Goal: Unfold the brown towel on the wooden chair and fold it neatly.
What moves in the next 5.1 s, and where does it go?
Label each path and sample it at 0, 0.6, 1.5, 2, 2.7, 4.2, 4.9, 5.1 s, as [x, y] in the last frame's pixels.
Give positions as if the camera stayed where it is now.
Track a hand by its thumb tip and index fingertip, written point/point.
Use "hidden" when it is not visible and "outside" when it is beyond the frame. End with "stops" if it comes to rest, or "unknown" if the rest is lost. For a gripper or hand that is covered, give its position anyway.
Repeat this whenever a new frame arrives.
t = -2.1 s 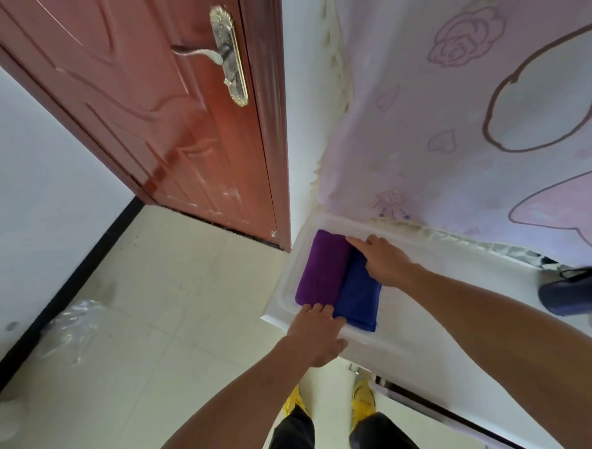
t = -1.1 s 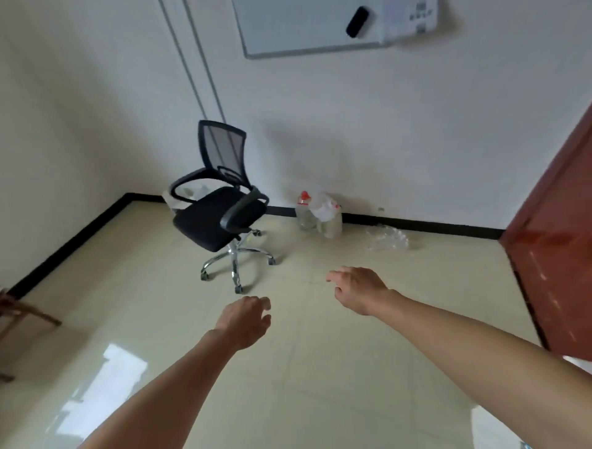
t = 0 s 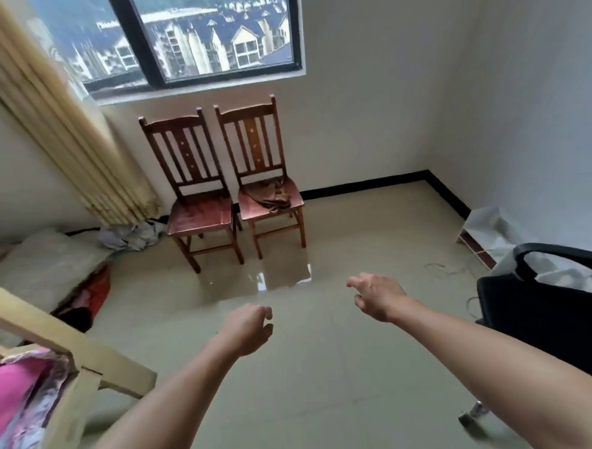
brown towel: [269, 193] [269, 193] [269, 193] [269, 193] [266, 194] [242, 200] [255, 196] [249, 190]
left hand: [271, 321]/[270, 314] [246, 203]/[241, 205] [239, 170]/[238, 174] [238, 176]/[238, 179] [247, 190]/[243, 189] [220, 191]/[220, 189] [231, 200]/[229, 198] [230, 190]/[225, 188]
right hand: [355, 291]/[346, 281] [307, 192]/[303, 190] [273, 160]/[271, 162] [268, 169]/[267, 171] [272, 178]/[276, 180] [262, 187]/[270, 182] [280, 180]/[283, 181] [265, 178]/[267, 172]

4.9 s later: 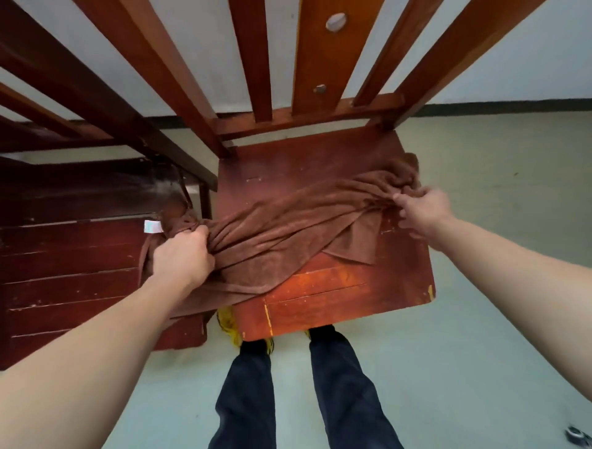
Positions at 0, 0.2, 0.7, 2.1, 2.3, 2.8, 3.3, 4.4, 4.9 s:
brown towel: [291, 233] [278, 233] [230, 238] [161, 240] [172, 239] [174, 245] [183, 246] [228, 243] [218, 230]
left hand: [209, 254]/[203, 245] [204, 221]/[178, 199] [102, 240]/[88, 249] [241, 242]/[241, 240] [274, 295]/[283, 292] [246, 224]/[252, 215] [249, 231]/[247, 219] [280, 203]/[258, 203] [297, 242]/[293, 229]
right hand: [394, 193]/[405, 195] [352, 197]/[361, 163] [247, 233]/[247, 232] [347, 189]/[339, 182] [362, 145]/[346, 132] [336, 206]/[327, 193] [378, 254]/[371, 251] [394, 154]/[403, 159] [365, 233]/[370, 227]

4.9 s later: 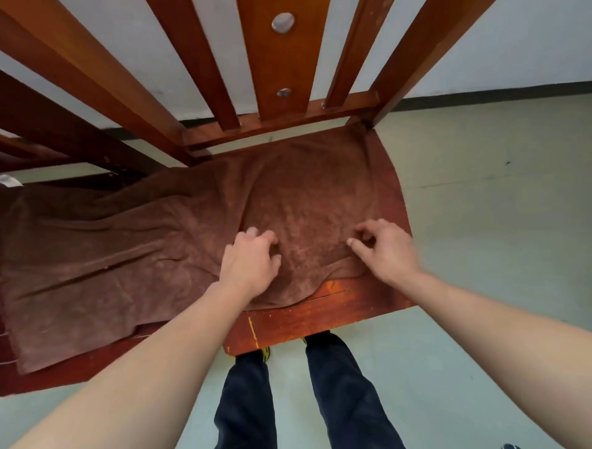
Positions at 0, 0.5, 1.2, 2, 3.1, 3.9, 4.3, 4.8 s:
brown towel: [199, 243] [211, 242] [212, 237] [180, 243] [105, 309] [170, 260] [166, 271] [181, 267]
left hand: [277, 252]/[273, 238] [284, 276]/[274, 244] [166, 311]/[171, 321] [52, 302]/[43, 299] outside [105, 347]/[100, 352] [97, 352]/[62, 379] [310, 301]/[301, 296]
right hand: [349, 239]/[354, 232] [372, 268]/[387, 277] [284, 305]/[279, 292] [119, 264]/[104, 243] [18, 283]/outside [211, 330]/[214, 326] [295, 287]/[297, 280] [375, 302]/[379, 304]

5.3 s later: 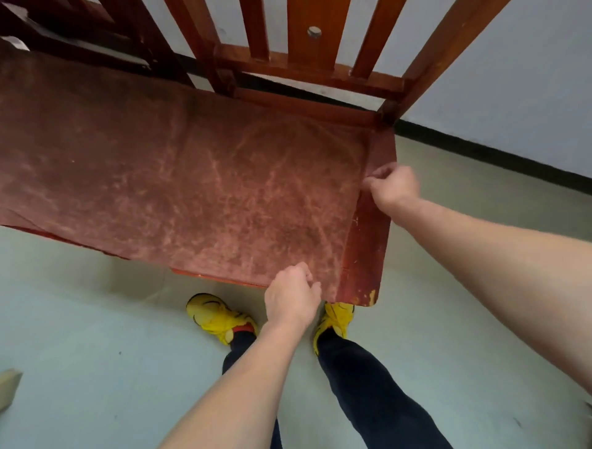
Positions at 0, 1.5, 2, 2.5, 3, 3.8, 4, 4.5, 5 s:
brown towel: [176, 171] outside outside [10, 146] [36, 143] [48, 146] [52, 149] [58, 165] outside
left hand: [316, 277]/[310, 281] [9, 283]/[16, 296] outside outside outside outside outside outside outside
right hand: [362, 179]/[369, 177] outside outside outside outside [109, 141]/[113, 136] [128, 198]/[147, 200] [130, 266]/[132, 267] [97, 274]/[100, 278]

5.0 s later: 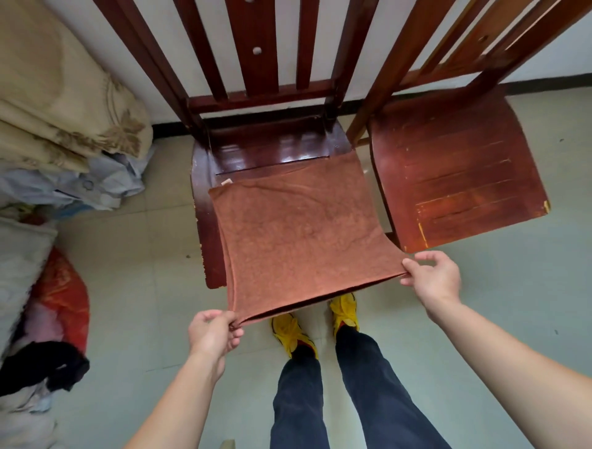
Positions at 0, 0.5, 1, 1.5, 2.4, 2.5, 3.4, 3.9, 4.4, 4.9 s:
brown towel: [301, 236] [293, 206] [293, 203] [291, 205] [295, 202] [293, 205] [247, 199] [240, 214] [252, 212] [256, 214]
left hand: [233, 317]/[223, 314] [209, 216]/[209, 216] [238, 194]/[243, 191] [228, 191]/[227, 190] [261, 190]/[257, 175] [284, 191]/[285, 182] [188, 235]/[187, 231] [176, 230]/[185, 225] [235, 259]/[225, 198] [233, 252]/[227, 197]
right hand: [405, 259]/[413, 258] [368, 163]/[367, 168] [332, 163]/[327, 160] [332, 164]/[331, 161] [360, 165]/[368, 160] [352, 174]/[367, 168] [241, 212]/[245, 196] [237, 212]/[235, 205] [277, 166]/[277, 158] [300, 221]/[307, 224]

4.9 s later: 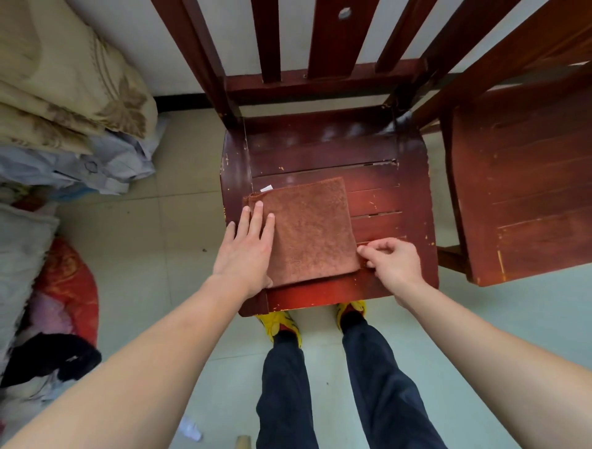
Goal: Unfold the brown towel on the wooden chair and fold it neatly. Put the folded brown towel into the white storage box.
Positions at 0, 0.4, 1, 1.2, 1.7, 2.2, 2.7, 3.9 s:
brown towel: [303, 233] [309, 233] [337, 234] [333, 241] [338, 246] [332, 240] [337, 248] hidden
left hand: [274, 279]/[269, 210] [296, 198]/[304, 198] [305, 210]/[307, 186] [292, 229]/[294, 208] [311, 244]/[315, 227] [311, 246]/[314, 228] [304, 241]/[324, 200] unknown
right hand: [358, 246]/[364, 249] [333, 251]/[349, 244] [357, 283]/[360, 257] [365, 282]/[358, 264] [358, 281]/[369, 278] [349, 271]/[345, 267] [356, 264]/[366, 227] unknown

